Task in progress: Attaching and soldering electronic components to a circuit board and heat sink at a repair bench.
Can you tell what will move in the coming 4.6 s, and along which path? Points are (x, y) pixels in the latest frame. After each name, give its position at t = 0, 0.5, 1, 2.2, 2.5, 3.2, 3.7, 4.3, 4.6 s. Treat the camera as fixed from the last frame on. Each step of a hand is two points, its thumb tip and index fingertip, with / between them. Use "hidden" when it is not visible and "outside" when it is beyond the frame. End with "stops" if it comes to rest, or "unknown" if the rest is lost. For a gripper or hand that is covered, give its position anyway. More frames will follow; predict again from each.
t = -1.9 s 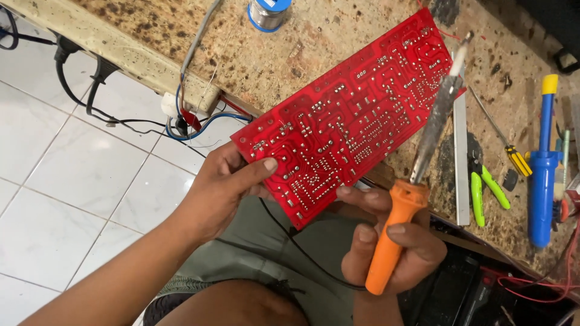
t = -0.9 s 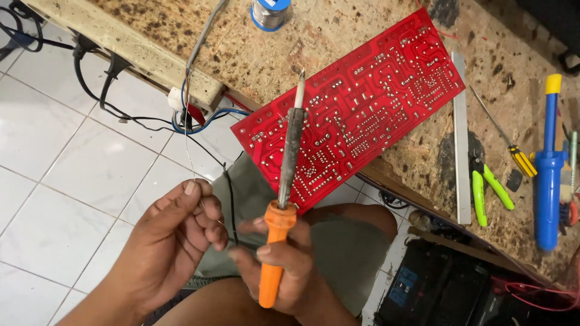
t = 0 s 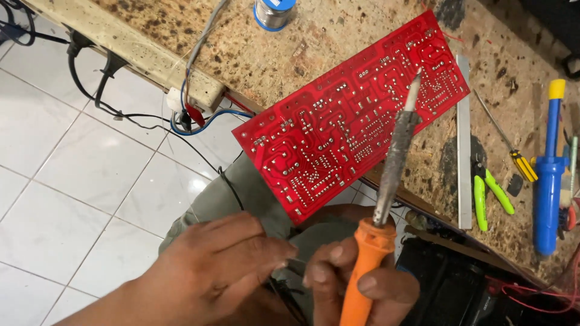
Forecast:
orange-handled soldering iron: (379, 222) (382, 212) (366, 194) (371, 188) (375, 190) (369, 188) (368, 187) (371, 192) (364, 195)
strand of solder wire: (215, 139) (231, 120) (231, 120) (242, 124) (239, 125) (249, 126) (258, 126) (264, 122) (268, 123)
left hand: (274, 264)/(291, 246) (245, 115)/(245, 117) (237, 114)/(241, 118) (246, 115)/(251, 121) (237, 121)/(246, 123) (243, 120)/(251, 127) (248, 121)/(257, 126) (252, 117)/(263, 121) (258, 117)/(265, 118)
right hand: (319, 284)/(369, 281) (420, 254)/(408, 232) (402, 226)/(391, 211) (411, 215)/(396, 202) (417, 219)/(400, 206) (410, 213)/(396, 201) (408, 211)/(394, 201) (410, 218)/(397, 207) (399, 225)/(386, 215)

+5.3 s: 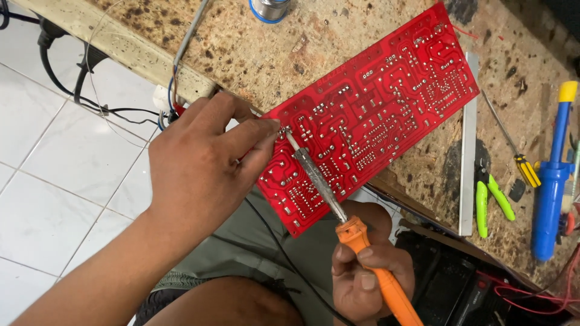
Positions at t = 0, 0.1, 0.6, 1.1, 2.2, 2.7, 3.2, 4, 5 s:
red circuit board: (361, 119) (361, 119) (361, 119) (361, 119) (361, 119) (361, 119) (351, 118) (420, 153) (496, 201)
orange-handled soldering iron: (347, 225) (344, 227) (344, 237) (357, 229) hidden hidden hidden hidden outside
strand of solder wire: (275, 130) (276, 130) (226, 125) hidden hidden hidden hidden hidden hidden
black power transistor: hidden hidden hidden hidden hidden hidden (578, 192) (564, 275) (493, 229)
left hand: (276, 126)/(273, 129) (276, 128)/(274, 126) (222, 122)/(226, 121) (199, 175)/(201, 164) unknown
right hand: (365, 267)/(365, 255) (361, 270)/(359, 257) (354, 287)/(358, 267) (346, 288)/(360, 271) (412, 314)/outside (547, 216)/(547, 191) outside outside/(570, 256) (462, 202)/(478, 201)

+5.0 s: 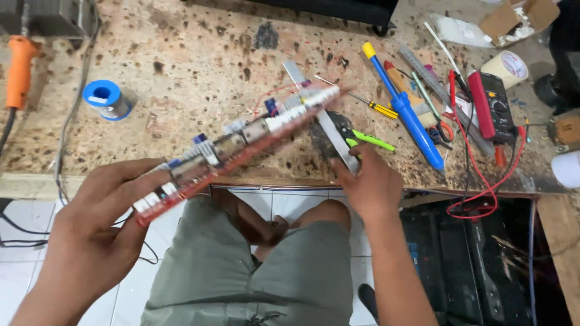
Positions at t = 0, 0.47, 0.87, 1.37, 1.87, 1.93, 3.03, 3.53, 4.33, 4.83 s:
red circuit board: (237, 151) (219, 171) (224, 167) (219, 163) (218, 162) (217, 163) (229, 168) stops
orange-handled soldering iron: (23, 47) (23, 47) (23, 47) (23, 47) (23, 47) (23, 47) (23, 47) (2, 160) outside outside
black power transistor: (336, 168) (320, 167) (253, 189) (243, 189) (240, 191) (240, 189) (253, 253) hidden hidden hidden
green-handled wire cutters: (361, 140) (373, 130) stops
left hand: (143, 203)/(169, 177) (123, 204)/(166, 193) (132, 212)/(168, 199) (176, 225)/(185, 210) (168, 224)/(183, 209) (168, 221)/(179, 211) (67, 146)/(43, 132) unknown
right hand: (336, 162)/(352, 155) (319, 173)/(317, 188) (252, 191)/(249, 221) (248, 193)/(238, 221) (245, 195)/(238, 218) (245, 195)/(238, 217) (254, 244)/(239, 245) (253, 289)/(237, 290) outside outside

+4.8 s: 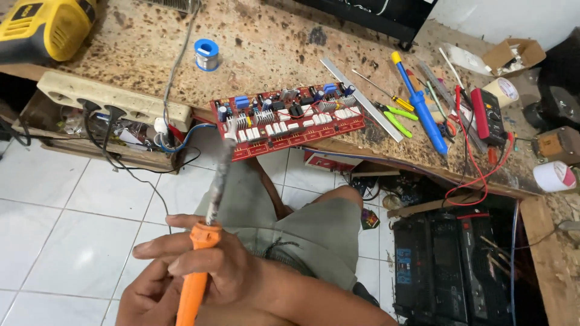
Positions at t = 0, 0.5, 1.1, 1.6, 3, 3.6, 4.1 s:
orange-handled soldering iron: (208, 226) (147, 238) (58, 286) (31, 273) outside outside outside
black power transistor: hidden (127, 247) (82, 258) (141, 272) (50, 257) (41, 257) (35, 255)
left hand: (190, 271)/(197, 252) (121, 259)/(126, 252) (87, 273)/(69, 240) (137, 281)/(151, 245) (60, 265)/(56, 260) (45, 263)/(50, 252) (40, 258)/(46, 248)
right hand: (171, 288)/(179, 268) (257, 276)/(238, 210) (219, 276)/(203, 253) (172, 283)/(167, 264) (202, 290)/(175, 289) (177, 303)/(155, 302) (195, 292)/(172, 291)

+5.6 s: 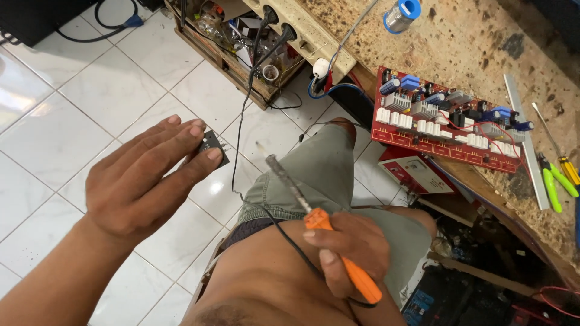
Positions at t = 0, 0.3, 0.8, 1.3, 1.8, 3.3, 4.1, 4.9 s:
orange-handled soldering iron: (313, 215) (328, 224) (319, 227) (311, 225) (316, 231) (312, 217) stops
black power transistor: (212, 149) (213, 143) (229, 154) (227, 154) (225, 152) (226, 146) stops
left hand: (212, 158)/(216, 152) (219, 152)/(213, 137) (232, 163)/(230, 149) (231, 162)/(229, 150) (229, 158)/(227, 146) (226, 154)/(225, 141) (228, 155)/(228, 141) (230, 151)/(228, 141)
right hand: (332, 249)/(309, 236) (358, 256)/(330, 243) (346, 259)/(321, 247) (333, 260)/(310, 247) (341, 264)/(316, 251) (336, 248)/(312, 240) stops

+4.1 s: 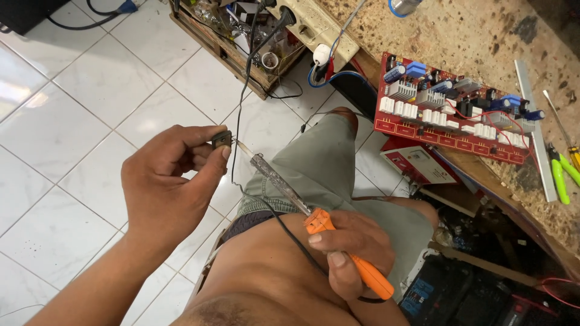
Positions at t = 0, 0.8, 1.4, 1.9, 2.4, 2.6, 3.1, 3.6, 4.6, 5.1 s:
orange-handled soldering iron: (313, 216) (312, 213) (313, 213) (300, 209) (337, 207) (338, 211) (326, 216) (320, 215) stops
black power transistor: (221, 139) (220, 140) (221, 138) (224, 139) (232, 138) (230, 136) (236, 143) stops
left hand: (222, 148)/(222, 134) (225, 144)/(223, 133) (226, 142)/(223, 132) (223, 146)/(223, 131) (234, 153)/(235, 120) (230, 137)/(233, 124) (233, 129)/(234, 151) stops
right hand: (338, 249)/(316, 238) (336, 246)/(313, 239) (337, 246)/(313, 239) (312, 237)/(294, 230) (359, 240)/(338, 226) (361, 244)/(339, 231) (350, 247)/(328, 236) (344, 247)/(322, 236) (342, 249)/(319, 239) (337, 251)/(315, 238)

